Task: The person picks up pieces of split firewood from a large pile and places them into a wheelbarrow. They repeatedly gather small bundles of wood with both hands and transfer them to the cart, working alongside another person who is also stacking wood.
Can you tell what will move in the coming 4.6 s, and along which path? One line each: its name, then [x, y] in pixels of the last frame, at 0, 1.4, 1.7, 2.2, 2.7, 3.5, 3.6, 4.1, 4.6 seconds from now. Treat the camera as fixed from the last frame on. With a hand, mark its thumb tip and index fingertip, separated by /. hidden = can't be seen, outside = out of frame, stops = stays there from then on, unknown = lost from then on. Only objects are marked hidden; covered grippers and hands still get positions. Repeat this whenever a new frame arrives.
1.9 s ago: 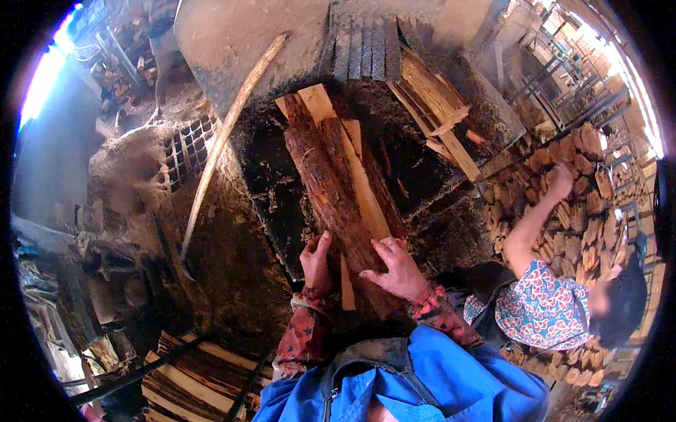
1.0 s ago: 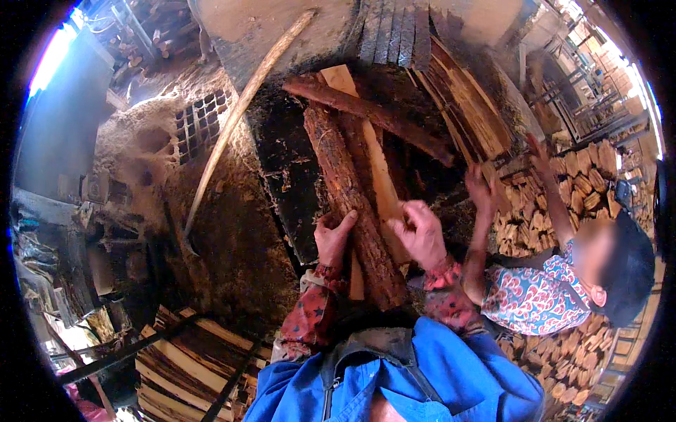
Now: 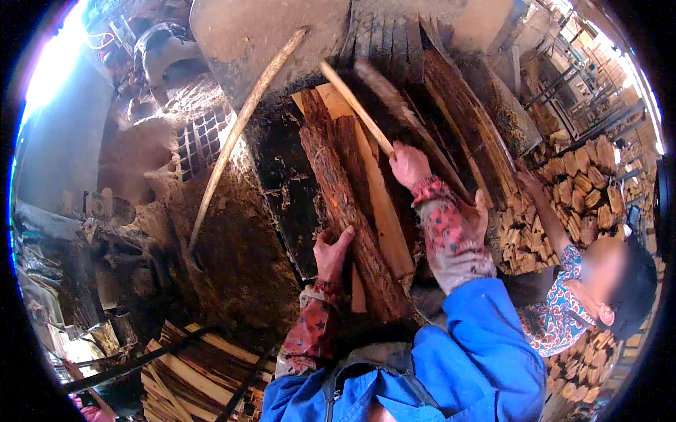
pale flat plank with bark back: [361, 111] [403, 155] [366, 190] [368, 193] [368, 193] [368, 193] [368, 193] hidden hidden
wide bark-covered slab: hidden [450, 82] [450, 82] [445, 97] [452, 109] [459, 176] [451, 180] [377, 197] [362, 194]
right hand: [394, 156]/[398, 152] [434, 222]/[436, 214] [402, 247]/[406, 241] [458, 111]/[476, 100] [472, 132]/[496, 116] [484, 256]/[491, 244] [478, 267]/[487, 262] [419, 263]/[427, 254] [390, 288]/[403, 260]

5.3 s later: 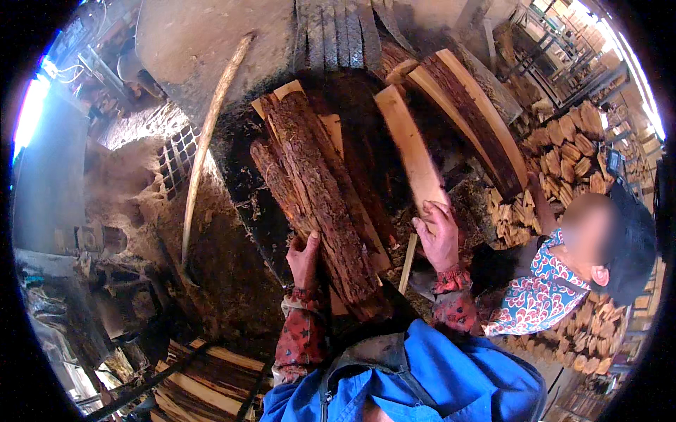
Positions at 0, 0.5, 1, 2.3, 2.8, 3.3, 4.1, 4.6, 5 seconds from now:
orange-faced split plank: [414, 150] [394, 154] [357, 142] [344, 167] [344, 167] [344, 167] [344, 167] [344, 167] hidden
narrow bark-covered slab: [393, 61] [393, 61] [393, 61] [393, 61] [363, 171] [323, 188] [303, 185] stops
thin wood strip: hidden hidden hidden hidden hidden hidden [363, 135] [363, 121] [344, 138]
right hand: [418, 219]/[427, 204] [401, 207]/[417, 184] [382, 206]/[391, 189] [443, 135]/[450, 126] [420, 240]/[423, 230] [377, 241]/[383, 225] [387, 217]/[394, 202] [400, 183]/[402, 170] [379, 203]/[378, 193]

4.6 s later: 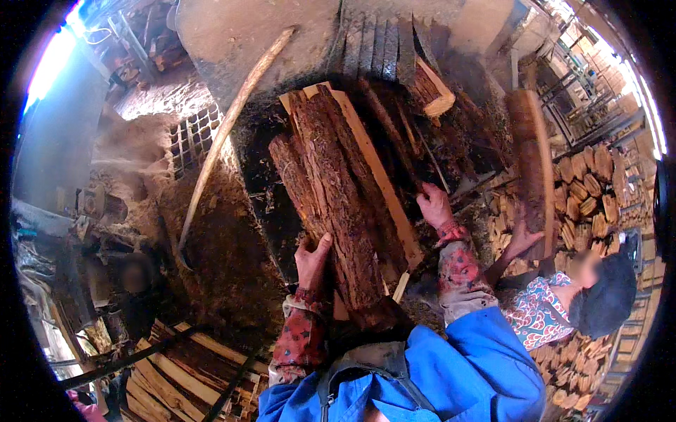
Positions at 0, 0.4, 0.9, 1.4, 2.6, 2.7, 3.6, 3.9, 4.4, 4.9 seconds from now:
bundle of split wood slabs: [340, 200] [335, 202] [336, 209] [317, 257] [331, 231] [335, 228] [320, 276] [317, 305] [323, 369] outside
thin wood strip: [391, 132] [373, 145] [372, 144] [370, 226] hidden hidden hidden hidden hidden hidden
left hand: [327, 234]/[318, 232] [325, 236]/[319, 235] [326, 235]/[317, 234] [303, 301]/[299, 294] [329, 269]/[334, 256] [331, 269]/[335, 255] [318, 316]/[318, 285] [314, 347]/[313, 313] [329, 407]/[334, 374] outside
right hand: [416, 196]/[420, 184] [398, 212]/[398, 202] [386, 193]/[387, 188] [379, 259]/[384, 244] [377, 219]/[376, 226] [377, 217]/[373, 224] [347, 238]/[334, 250] [329, 261]/[321, 266] [314, 329]/[314, 333] outside

